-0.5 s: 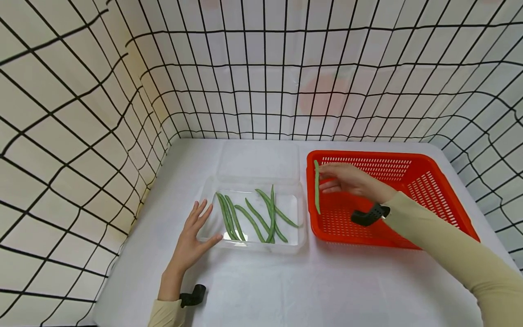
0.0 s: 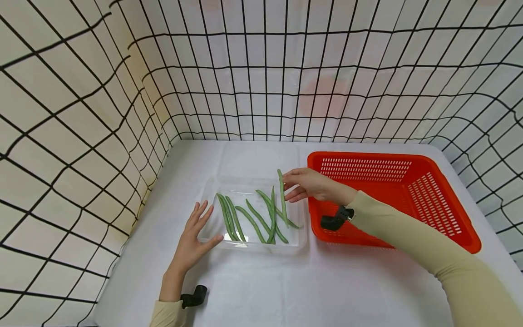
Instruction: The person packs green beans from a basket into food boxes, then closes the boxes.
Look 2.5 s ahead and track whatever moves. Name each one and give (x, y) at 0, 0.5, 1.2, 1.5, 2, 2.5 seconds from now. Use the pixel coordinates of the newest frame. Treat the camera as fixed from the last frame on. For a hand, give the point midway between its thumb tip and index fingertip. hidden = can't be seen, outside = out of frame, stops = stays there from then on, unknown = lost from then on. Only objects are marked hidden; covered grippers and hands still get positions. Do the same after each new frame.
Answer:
green bean: (283, 196) (271, 216) stops
left hand: (222, 222) (222, 222) (215, 190) (229, 155) (238, 160) (239, 162)
right hand: (285, 181) (277, 188) (278, 171) (278, 146) (280, 156) (281, 162)

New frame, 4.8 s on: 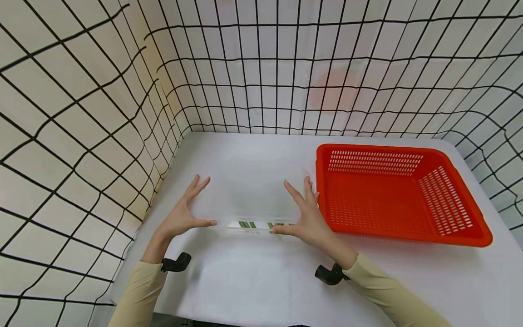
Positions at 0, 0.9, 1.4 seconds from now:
left hand: (219, 199) (231, 208) (231, 208)
right hand: (282, 203) (288, 218) (288, 220)

